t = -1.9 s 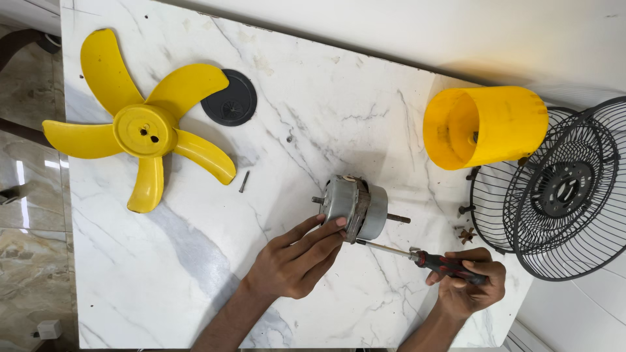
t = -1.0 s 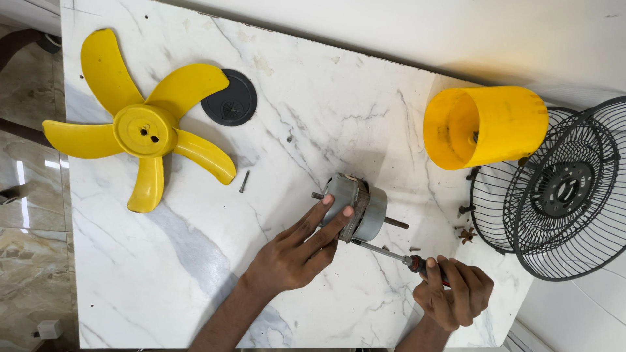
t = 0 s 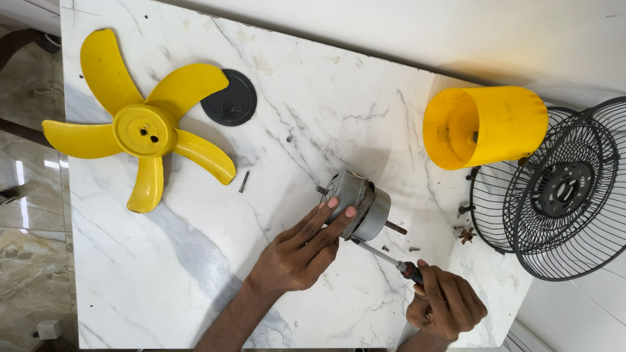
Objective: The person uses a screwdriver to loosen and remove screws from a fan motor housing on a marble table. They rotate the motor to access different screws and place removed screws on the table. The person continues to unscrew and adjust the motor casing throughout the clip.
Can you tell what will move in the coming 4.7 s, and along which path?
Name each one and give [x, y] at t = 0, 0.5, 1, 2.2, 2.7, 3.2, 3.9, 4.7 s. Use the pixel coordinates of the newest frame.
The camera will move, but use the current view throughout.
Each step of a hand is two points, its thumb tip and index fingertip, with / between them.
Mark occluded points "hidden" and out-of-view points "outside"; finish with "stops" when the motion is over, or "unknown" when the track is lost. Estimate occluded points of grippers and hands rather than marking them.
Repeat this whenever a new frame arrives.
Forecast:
grey metal fan motor: [358, 206] [358, 206] [357, 201] [354, 203] [354, 206] [355, 206] [350, 204] [348, 218]
red and black screwdriver: [407, 269] [405, 271] [385, 273] [358, 280] [354, 285] [355, 283] [431, 233] [431, 229]
left hand: [337, 235]/[321, 248] [337, 236]/[323, 244] [349, 242]/[350, 218] [334, 231]/[340, 220] [336, 237]/[344, 226] [342, 239]/[343, 228] [354, 237]/[345, 214] [350, 243]/[318, 187]
right hand: [429, 276]/[425, 263] [408, 275]/[422, 268] [386, 286]/[401, 277] [353, 294]/[370, 283] [354, 296]/[362, 285] [356, 292]/[354, 282] [426, 240]/[438, 234] [395, 252]/[412, 244]

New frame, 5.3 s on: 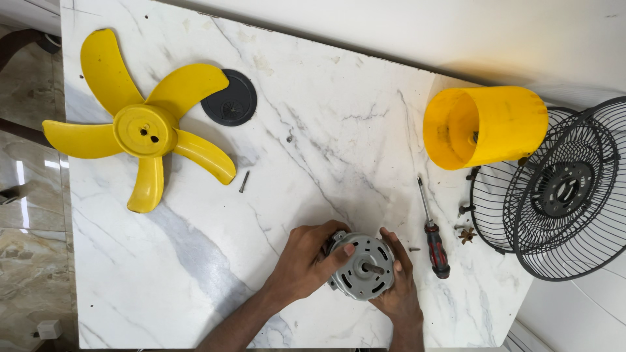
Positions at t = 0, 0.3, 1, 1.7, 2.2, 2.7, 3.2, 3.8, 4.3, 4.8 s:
grey metal fan motor: [361, 265] [365, 273] [378, 247] [365, 242] stops
long metal screw: [244, 181] [244, 181] [244, 181] [244, 181] hidden hidden hidden hidden hidden [378, 296]
left hand: [352, 247]/[347, 242] [359, 252]/[347, 258] [358, 281]/[358, 230] [286, 207]/[308, 191] [256, 184]/[246, 168] [245, 190]/[251, 167] [278, 154]/[294, 131] [289, 216]/[299, 205] [349, 300]/[359, 296] [355, 297]/[355, 299]
right hand: [350, 281]/[398, 262] [352, 288]/[389, 267] [351, 263]/[411, 243] [344, 267]/[400, 240] [401, 255]/[404, 253] [396, 258]/[401, 258] [397, 259]/[402, 260] [391, 290]/[401, 291] [352, 307]/[356, 304] [375, 297]/[382, 287]

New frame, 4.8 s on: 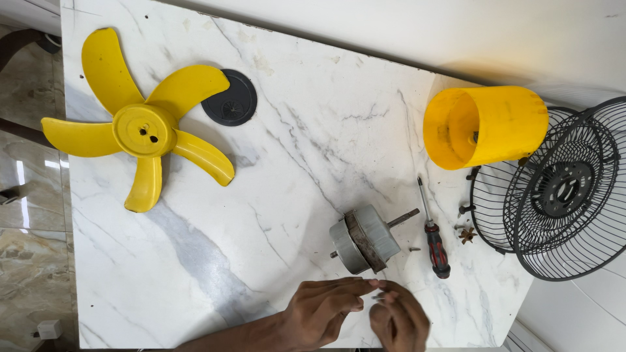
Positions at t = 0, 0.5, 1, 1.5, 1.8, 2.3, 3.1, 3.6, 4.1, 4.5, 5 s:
long metal screw: [379, 295] hidden hidden hidden hidden hidden hidden hidden [363, 290] [366, 293] [383, 295]
left hand: [355, 297]/[355, 299] [346, 284]/[339, 279] [358, 282]/[357, 273] [359, 286]/[355, 278] [358, 287]/[357, 274] [359, 279]/[359, 270] [296, 236]/[306, 220] [340, 296]/[351, 232] [354, 275]/[354, 228] [355, 274]/[352, 228] [356, 288]/[361, 241]
right hand: [375, 296]/[383, 287] [403, 266]/[412, 263] [391, 275]/[394, 272] [408, 278]/[416, 274] [391, 267]/[397, 264] [384, 267]/[390, 277] [381, 270]/[384, 269] [382, 268]/[382, 266] [368, 286]/[373, 283] [372, 286]/[373, 283] [379, 283]/[384, 279]

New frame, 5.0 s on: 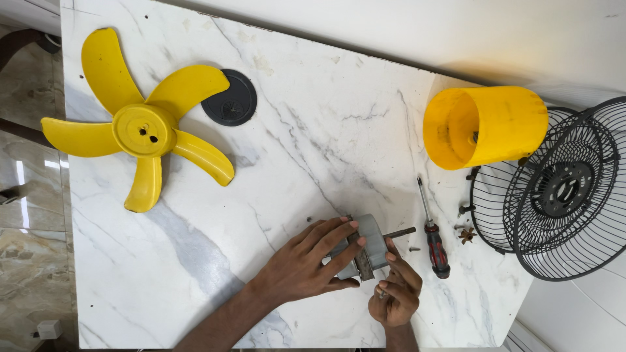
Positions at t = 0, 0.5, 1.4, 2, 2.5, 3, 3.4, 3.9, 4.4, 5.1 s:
grey metal fan motor: [359, 247] [356, 247] [358, 249] [354, 251] [349, 251] [349, 266] [362, 274] [361, 278] [361, 276] [365, 272]
long metal screw: [382, 295] [381, 286] [385, 280] [387, 233] [379, 232] [379, 232] [379, 232] [379, 232] [379, 232] hidden
left hand: [356, 288]/[361, 241] [366, 275]/[362, 270] [370, 273]/[376, 265] [354, 277]/[369, 264] [334, 285]/[360, 270] [330, 299]/[358, 277] [346, 315]/[355, 271] [353, 321]/[355, 289] [352, 318]/[358, 278] [357, 312]/[359, 265]
right hand: [378, 283]/[384, 279] [382, 281]/[386, 274] [387, 272]/[390, 268] [387, 242]/[396, 240] [395, 259]/[408, 248] [352, 297]/[399, 243] [380, 305]/[395, 257] [363, 313]/[385, 275] [352, 313]/[382, 278] [363, 307]/[394, 282]

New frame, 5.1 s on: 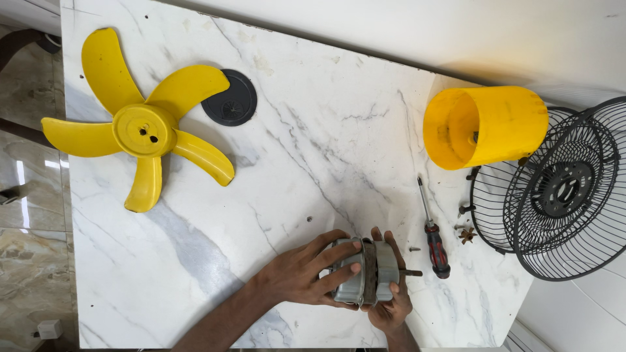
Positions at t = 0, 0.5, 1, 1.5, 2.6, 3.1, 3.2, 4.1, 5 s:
grey metal fan motor: [364, 272] [365, 262] [364, 265] [350, 269] [349, 239] [351, 241] [353, 244] [360, 252] [355, 254]
left hand: [356, 312]/[358, 265] [352, 274]/[357, 263] [348, 310]/[364, 249] [327, 296]/[357, 243] [354, 256]/[368, 257] [355, 271]/[364, 259] [357, 271]/[369, 260] [359, 282]/[375, 271] [342, 293]/[371, 282]
right hand: [363, 307]/[393, 282] [344, 292]/[397, 252] [344, 287]/[386, 245] [342, 290]/[369, 254] [378, 273]/[386, 272] [365, 281]/[372, 282] [365, 281]/[371, 284] [362, 286]/[394, 261] [352, 286]/[369, 282]

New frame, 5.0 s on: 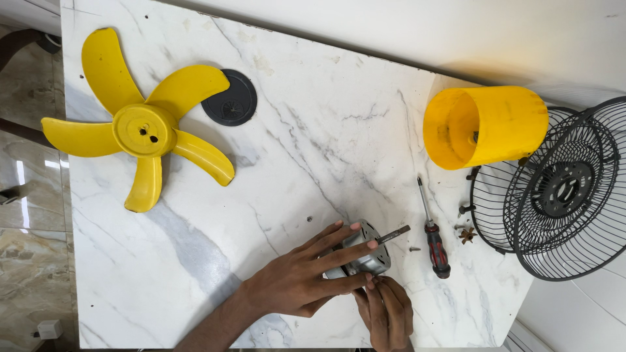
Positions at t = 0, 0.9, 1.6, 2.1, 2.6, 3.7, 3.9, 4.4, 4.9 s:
grey metal fan motor: [356, 253] [347, 241] [340, 216] [338, 215] [347, 227] [353, 275] stops
short metal screw: [387, 260] [387, 260] [387, 260] [387, 260] hidden [362, 269] [362, 271] [362, 274] hidden
left hand: [343, 292]/[372, 281] [333, 264]/[334, 249] [322, 238]/[321, 223] [317, 238]/[314, 217] [308, 242]/[327, 230] [329, 276]/[348, 279] [332, 280]/[349, 283] [337, 279]/[349, 280] [338, 278]/[350, 277]
right hand: [353, 285]/[370, 281] [299, 290]/[303, 281] [315, 262]/[314, 248] [354, 267]/[346, 255] [377, 257]/[377, 258] [368, 273]/[374, 266] [367, 274]/[374, 270] [365, 278]/[369, 275] [363, 276]/[365, 269]

